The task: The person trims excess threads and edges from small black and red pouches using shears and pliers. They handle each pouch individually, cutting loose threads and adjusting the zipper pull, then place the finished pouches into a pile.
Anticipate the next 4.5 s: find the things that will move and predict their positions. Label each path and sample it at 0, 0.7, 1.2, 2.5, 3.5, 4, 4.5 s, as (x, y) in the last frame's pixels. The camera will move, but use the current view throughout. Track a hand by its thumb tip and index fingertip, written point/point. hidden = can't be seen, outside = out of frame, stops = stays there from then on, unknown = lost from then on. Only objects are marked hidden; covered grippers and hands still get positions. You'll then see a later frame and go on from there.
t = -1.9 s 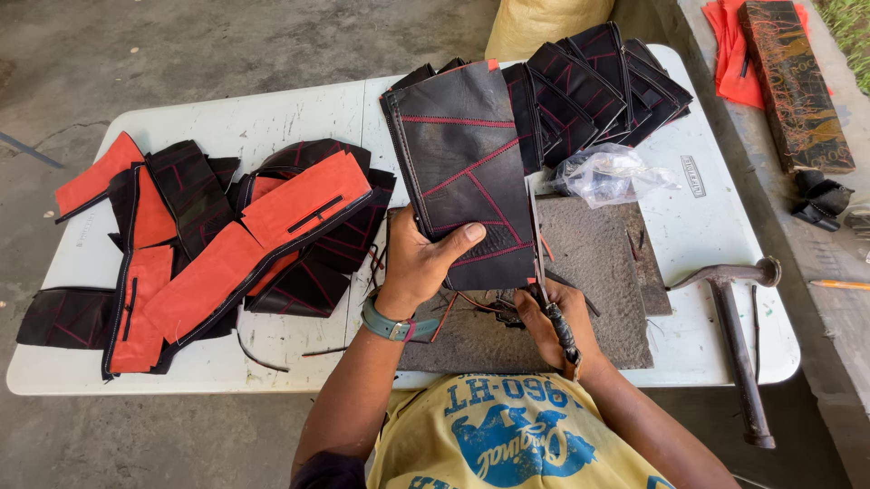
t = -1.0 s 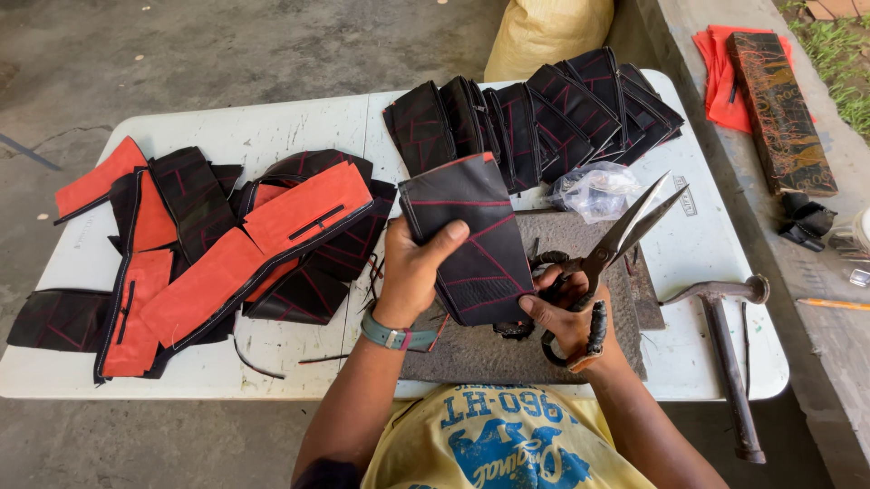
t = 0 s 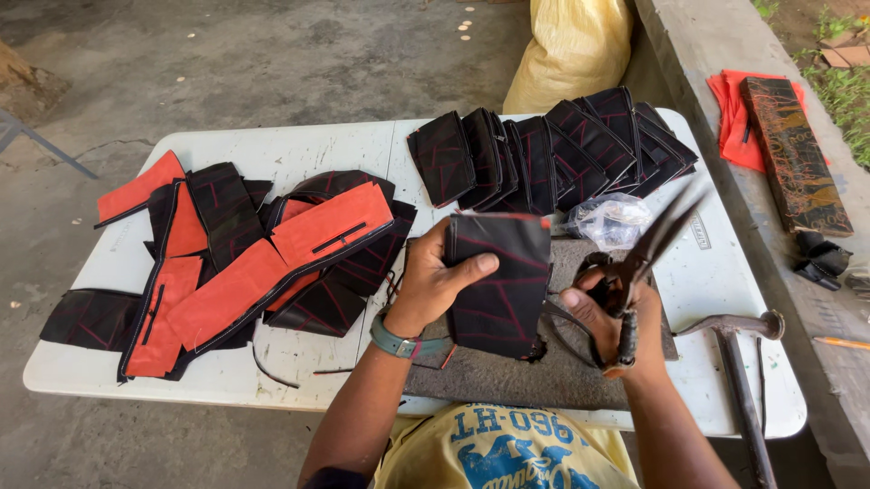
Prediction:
large metal shears: (629, 272) (653, 245) (666, 267) (611, 306) (616, 312) (609, 309) (597, 315)
black pouch with red stitching: (498, 283) (520, 290) (530, 289) (512, 288) (508, 291) (501, 294) (512, 300)
left hand: (493, 259)/(489, 237) (528, 279)/(518, 265) (534, 276)/(537, 263) (520, 284)/(522, 271) (516, 287)/(520, 274) (511, 288)/(515, 275) (518, 301)/(518, 285)
right hand: (561, 297)/(584, 289) (562, 263)/(591, 255) (572, 277)/(602, 267) (645, 330)/(654, 299) (665, 339)/(660, 305) (640, 333)/(654, 306) (630, 335)/(644, 314)

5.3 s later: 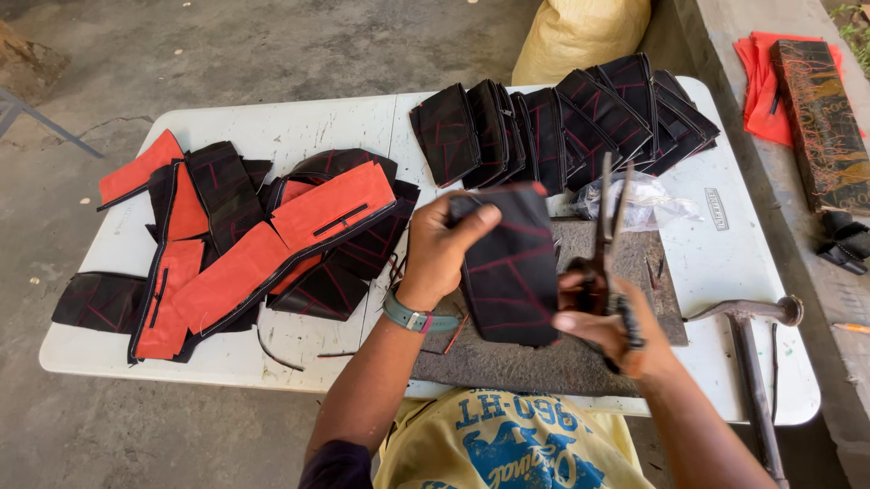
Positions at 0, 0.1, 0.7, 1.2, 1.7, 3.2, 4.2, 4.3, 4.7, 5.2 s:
large metal shears: (600, 265) (585, 253) (613, 233) (637, 224) (632, 241) (644, 256) (641, 255) (644, 252) (707, 242) (595, 288)
black pouch with red stitching: (508, 265) (501, 247) (505, 269) (565, 324) (542, 296) (432, 146) (440, 142) stops
two-panel black and red zippered pouch piece: (280, 239) (280, 239) (280, 239) (280, 239) (280, 239) (280, 239) (355, 270) (401, 252) (498, 225) (489, 215)
long black and red strip of pouch panels: (332, 164) (332, 164) (332, 164) (332, 164) (332, 164) (332, 164) (332, 164) (317, 193) (319, 193) (303, 210)
left hand: (494, 212)/(490, 205) (473, 196)/(474, 191) (496, 262)/(481, 247) (521, 304)/(543, 297) (502, 275)/(524, 259) (438, 208)/(426, 169) (340, 254)/(348, 230) (409, 242)/(424, 229) (490, 248)/(504, 211) (492, 231)/(479, 230)
right hand: (558, 323)/(565, 291) (536, 299)/(544, 274) (625, 250)/(585, 250) (661, 254)/(571, 255) (590, 284)/(589, 267) (618, 298)/(623, 286) (617, 291)/(621, 277) (621, 293)/(624, 277) (674, 264)/(669, 261) (588, 327)/(606, 299)

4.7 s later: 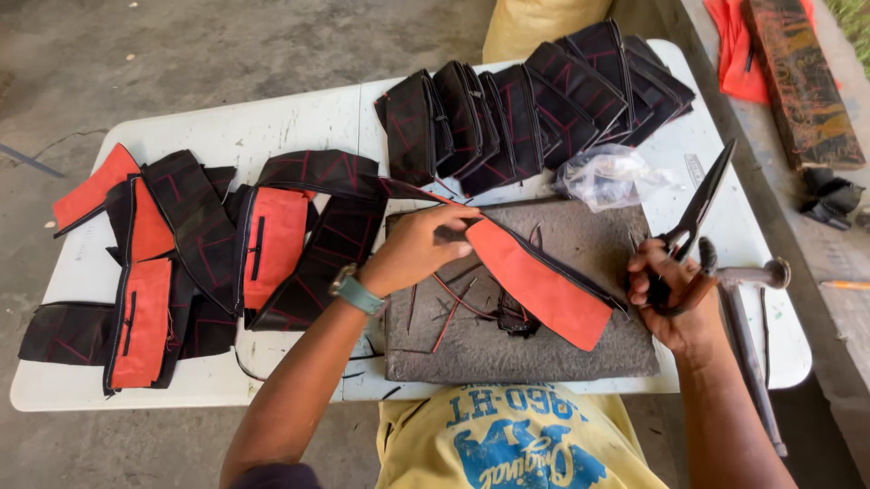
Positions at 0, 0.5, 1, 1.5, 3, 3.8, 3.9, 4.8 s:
large metal shears: (687, 227) (578, 281) (633, 256) (700, 226) (676, 298) (758, 278) (757, 273) (656, 220)
two-panel black and red zippered pouch piece: (473, 225) (462, 214) (579, 274) (473, 271) (446, 251) (446, 260) (445, 260) (469, 268)
long black and red strip of pouch panels: (285, 204) (267, 224) (281, 225) (249, 245) (261, 258) stops
left hand: (467, 250)/(478, 210) (468, 231)/(455, 231) (318, 185)/(357, 179) (283, 255)/(292, 249) (587, 263)/(585, 257) (588, 297)/(591, 264) (578, 285)/(569, 269) (552, 200)/(559, 202)
right hand: (654, 251)/(650, 248) (573, 321)/(589, 291) (728, 304)/(751, 303) (669, 253)/(684, 243) (707, 325)/(730, 301) (794, 307)/(813, 290) (785, 301)/(816, 289) (683, 224)/(709, 225)

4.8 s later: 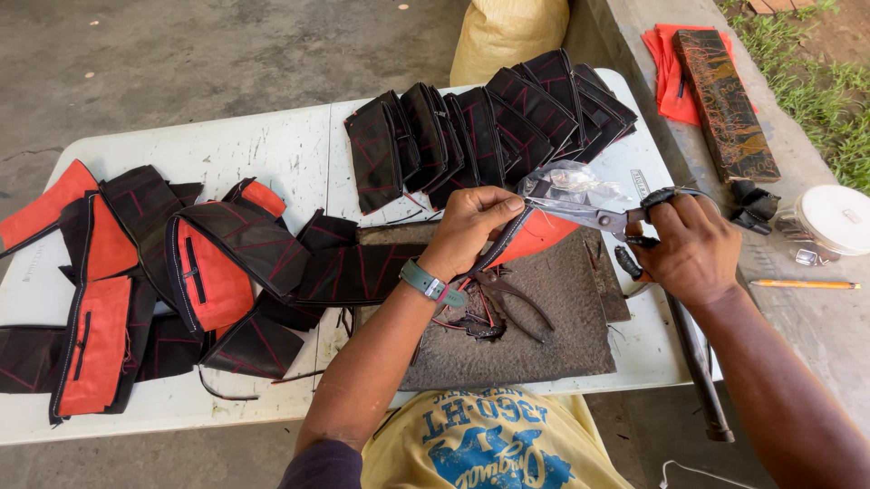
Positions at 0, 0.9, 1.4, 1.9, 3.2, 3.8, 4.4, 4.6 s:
large metal shears: (612, 221) (626, 204) (681, 186) (740, 242) (469, 256) (461, 238) (429, 220) (418, 219)
two-panel black and red zippered pouch piece: (442, 269) (442, 275) (483, 249) (548, 239) (551, 239) (537, 242) (502, 249) (503, 251)
long black and red strip of pouch panels: (228, 258) (228, 258) (246, 244) (283, 227) (297, 210) (287, 207) stops
left hand: (518, 203)/(524, 205) (512, 192)/(517, 195) (553, 254)/(553, 238) (398, 260)/(404, 237) (380, 254)/(385, 257) (377, 259)/(373, 249) (363, 253)/(370, 218) (363, 254)/(368, 216)
right hand: (635, 224)/(657, 224) (596, 213)/(614, 207) (638, 224)/(655, 211) (713, 258)/(714, 257) (497, 258)/(494, 237) (490, 246)/(493, 223) (463, 224)/(461, 200) (453, 221)/(451, 197)

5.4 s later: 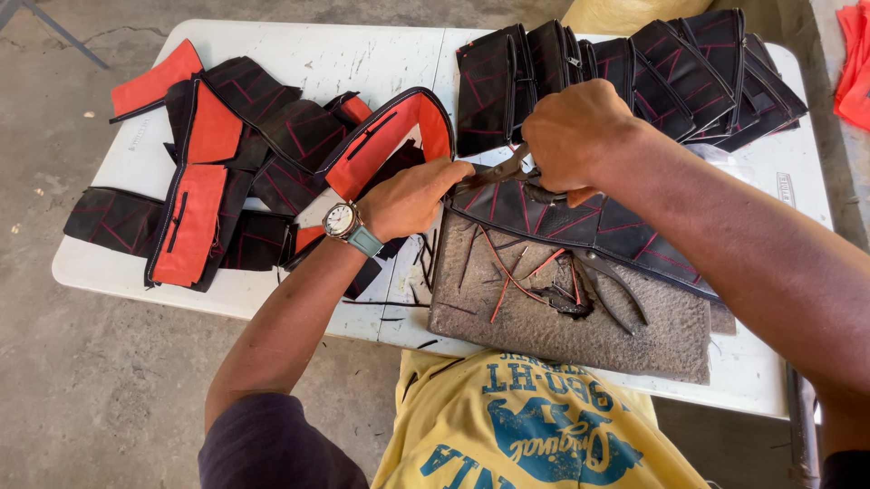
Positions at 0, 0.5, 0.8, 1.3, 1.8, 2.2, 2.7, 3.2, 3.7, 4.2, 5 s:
large metal shears: (508, 168) (502, 167) (493, 176) (511, 161) (487, 171) (564, 205) (580, 256) (820, 235) (753, 237) (743, 239) (790, 278)
two-panel black and red zippered pouch piece: (598, 225) (595, 221) (590, 226) (588, 225) (587, 225) (582, 223) (584, 216) (617, 160) (602, 310) (585, 323) (602, 205)
long black and red strip of pouch panels: (383, 134) (378, 137) (376, 138) (383, 138) (380, 139) (378, 127) (458, 145) stops
left hand: (436, 192)/(467, 169) (432, 190)/(466, 161) (432, 193)/(466, 161) (421, 184)/(460, 159) (424, 193)/(464, 167) (406, 199)/(430, 168) (504, 231)/(538, 253) (570, 160)/(558, 40) (646, 273)/(677, 187) (633, 260)/(660, 195) (590, 232)/(619, 217)
right hand: (561, 170)/(567, 155) (562, 166)/(566, 158) (553, 166)/(558, 162) (565, 164)/(565, 150) (538, 171)/(547, 157) (601, 221)/(603, 217) (611, 260)/(626, 241) (737, 248)/(779, 260) (749, 264)/(799, 247) (749, 258)/(798, 259) (805, 301)/(852, 291)

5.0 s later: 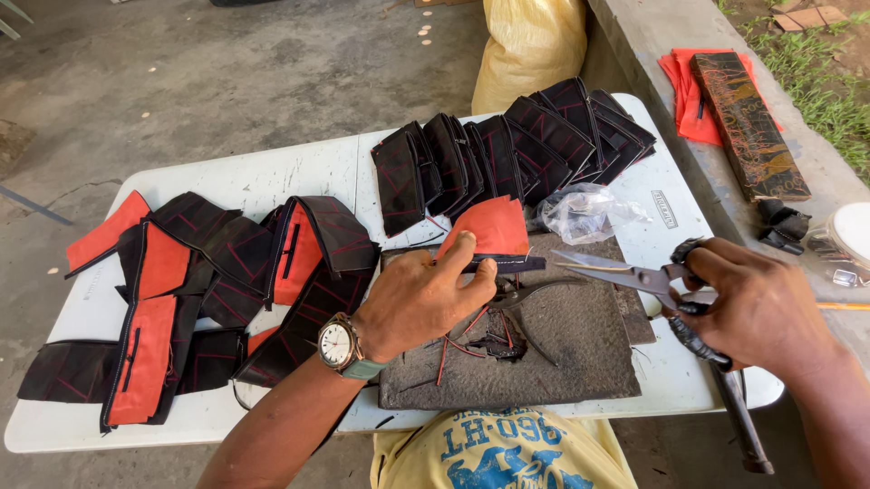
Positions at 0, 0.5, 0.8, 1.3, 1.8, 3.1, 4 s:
large metal shears: (651, 281) (622, 287) (658, 262) (532, 263) (702, 217) (679, 224) (654, 240)
two-panel black and red zippered pouch piece: (462, 258) (465, 265) (463, 290) (439, 223) (553, 344) (438, 275) (426, 161)
left hand: (467, 280)/(484, 263) (481, 284)/(491, 269) (477, 227)/(470, 207) (337, 83)/(334, 71) (407, 370)/(429, 383) (459, 282)/(451, 247) (350, 136)/(305, 133)
right hand: (670, 298)/(698, 282) (648, 298)/(655, 278) (615, 300)/(628, 289) (507, 303)/(513, 283) (626, 216)/(647, 218) (681, 266)/(705, 244) (539, 268)/(566, 201)

